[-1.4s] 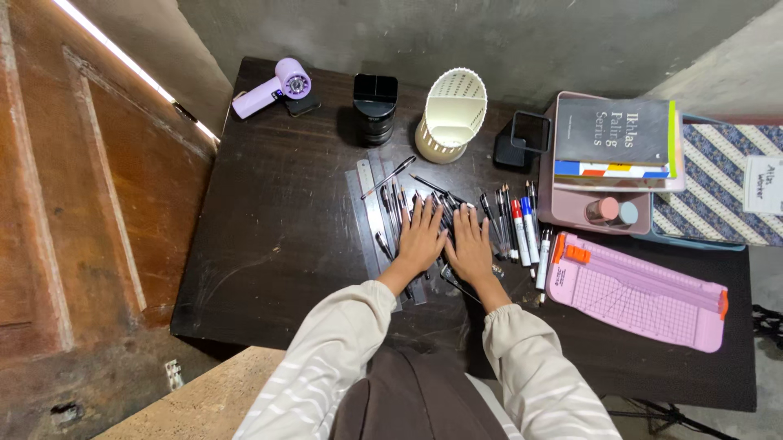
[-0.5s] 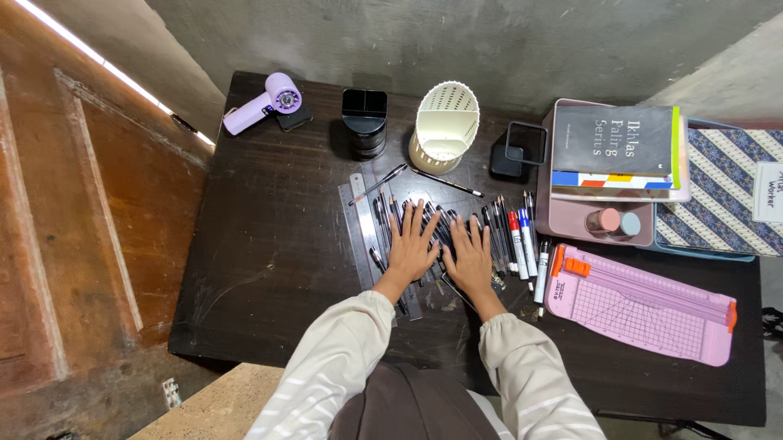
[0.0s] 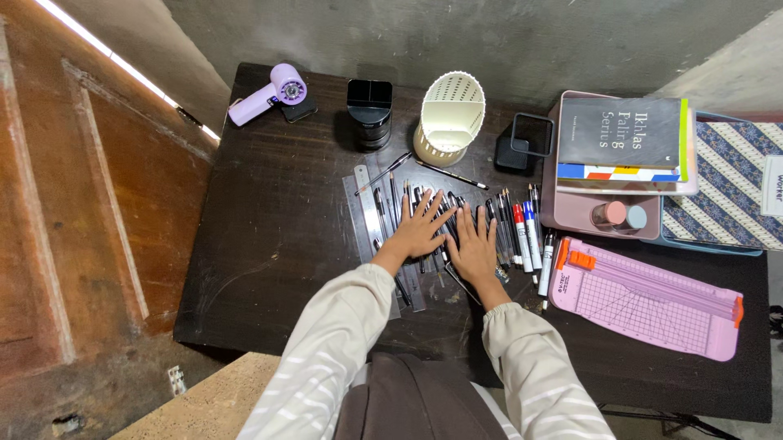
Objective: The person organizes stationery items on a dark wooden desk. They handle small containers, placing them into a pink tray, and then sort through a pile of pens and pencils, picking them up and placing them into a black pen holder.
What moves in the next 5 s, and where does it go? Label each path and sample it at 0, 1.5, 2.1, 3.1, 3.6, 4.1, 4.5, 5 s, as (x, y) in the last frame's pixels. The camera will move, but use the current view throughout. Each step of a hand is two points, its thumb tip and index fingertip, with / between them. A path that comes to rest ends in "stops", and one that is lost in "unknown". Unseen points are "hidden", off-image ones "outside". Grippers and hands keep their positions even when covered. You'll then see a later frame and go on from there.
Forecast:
pile of black pens and pencils: (445, 220) (453, 236) (458, 230) (459, 230) (462, 229) (463, 233) (464, 228) (465, 223)
left hand: (448, 236)/(455, 206) (449, 267)/(457, 238) (456, 259)/(440, 222) (451, 251)/(446, 222) (454, 249)/(445, 218) (456, 251)/(458, 223) (473, 242)/(483, 221) (469, 215)/(471, 196)
right hand: (447, 236)/(460, 207) (451, 263)/(471, 231) (456, 253)/(461, 226) (455, 259)/(454, 236) (456, 260)/(469, 229) (464, 270)/(478, 243) (471, 267)/(478, 247) (468, 267)/(477, 251)

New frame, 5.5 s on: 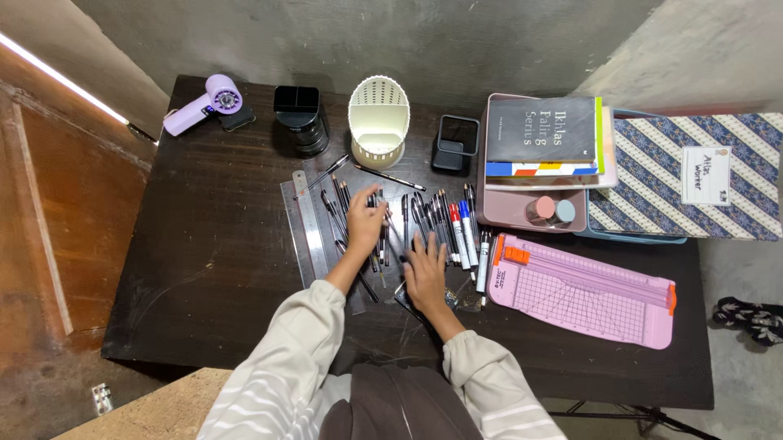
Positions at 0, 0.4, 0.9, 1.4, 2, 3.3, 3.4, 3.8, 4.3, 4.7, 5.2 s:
black capped pen: (389, 221) (419, 229) (429, 305) (407, 334) (407, 294) (419, 277) (421, 276) (423, 275) stops
left hand: (385, 201)/(379, 183) (382, 223)/(369, 200) (375, 313)/(368, 299) (331, 315)/(337, 331) (358, 279)/(357, 290) (370, 272)/(375, 270) (372, 273)/(377, 271) (375, 271)/(380, 270) (383, 271)/(387, 269) stops
right hand: (406, 262)/(407, 249) (457, 259)/(451, 228) (508, 303)/(495, 300) (493, 314)/(476, 351) (464, 302)/(460, 306) (470, 281)/(469, 273) (472, 278)/(470, 271) (473, 275)/(469, 268) (478, 272)/(475, 265) stops

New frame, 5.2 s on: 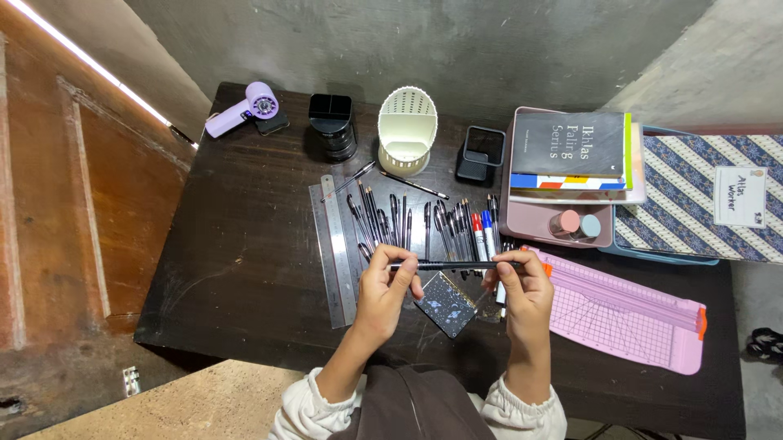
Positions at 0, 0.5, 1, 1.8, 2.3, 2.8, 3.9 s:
black capped pen: (450, 265) (443, 261) (435, 254) (376, 201) (371, 190) (363, 194) (363, 194)
left hand: (413, 261)/(415, 262) (407, 259)/(405, 254) (400, 248)/(398, 240) (332, 181)/(339, 190) (350, 184)/(346, 159) (354, 189)/(358, 177) (338, 178)/(350, 170)
right hand: (501, 266)/(498, 259) (490, 266)/(487, 259) (479, 263)/(478, 255) (425, 216)/(423, 219) (403, 224)/(409, 214) (384, 228)/(390, 219) (389, 216)/(394, 212)

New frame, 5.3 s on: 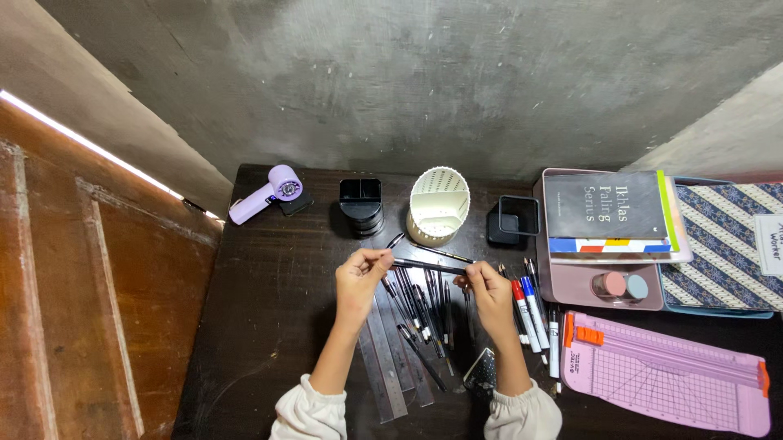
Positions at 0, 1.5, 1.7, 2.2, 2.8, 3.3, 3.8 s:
black capped pen: (425, 265) (428, 260) (428, 259) (440, 275) (501, 307) (553, 231) (443, 203)
left hand: (389, 258)/(389, 253) (424, 262)/(425, 253) (423, 260)/(425, 250) (437, 275)/(435, 266) (488, 320)/(487, 307) (502, 262)/(501, 241) (398, 223)/(382, 199)
right hand: (470, 267)/(463, 279) (450, 284)/(450, 288) (451, 284)/(450, 286) (457, 303)/(458, 305) (507, 291)/(500, 291) (570, 213)/(568, 218) (454, 193)/(454, 190)

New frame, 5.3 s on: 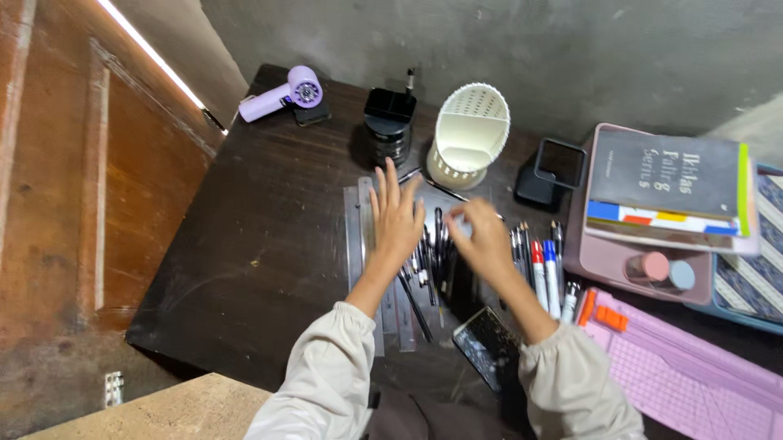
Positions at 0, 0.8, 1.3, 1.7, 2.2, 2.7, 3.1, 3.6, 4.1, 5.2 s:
black capped pen: hidden (441, 279) (451, 250) (450, 247) (456, 248) (474, 244) (526, 226) (519, 224) (553, 247) (656, 345)
left hand: (421, 202)/(417, 177) (438, 239)/(431, 207) (422, 228)/(421, 207) (417, 230)/(420, 213) (428, 229)/(426, 212) (445, 225)/(441, 210) (483, 216)/(474, 208) (476, 213)/(468, 207) (532, 237)/(525, 211) (603, 345)/(591, 345)
right hand: (446, 221)/(452, 215) (438, 286)/(449, 282) (467, 277)/(472, 272) (480, 272)/(481, 271) (492, 270)/(482, 275) (520, 267)/(502, 270) (597, 233)/(565, 239) (589, 230)/(555, 241) (604, 286)/(603, 279) (736, 369)/(739, 352)

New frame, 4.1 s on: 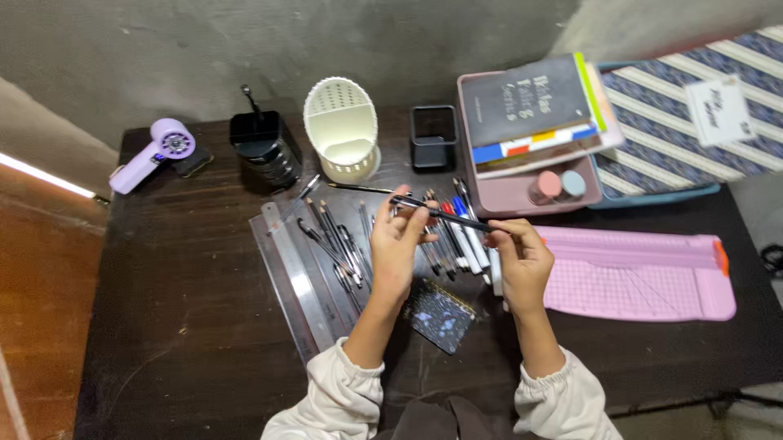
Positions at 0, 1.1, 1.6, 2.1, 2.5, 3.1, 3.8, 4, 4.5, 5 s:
black capped pen: (443, 215) (551, 266) (483, 281) (449, 270) (431, 265) (405, 279) (431, 277) (428, 286) stops
left hand: (420, 214)/(408, 192) (510, 283)/(506, 287) (461, 304)/(464, 311) (421, 304)/(414, 290) (405, 300)/(402, 286) (392, 310)/(387, 294) (398, 318)/(397, 297) (404, 321)/(404, 299) (400, 318)/(405, 301) (397, 317)/(410, 323)
right hand: (496, 232)/(493, 226) (612, 261)/(611, 246) (476, 312)/(478, 255) (434, 340)/(423, 269) (427, 335)/(430, 263) (409, 358)/(411, 282) (402, 357)/(399, 297) (440, 309)/(438, 248) (406, 357)/(400, 292) (417, 380)/(405, 302)

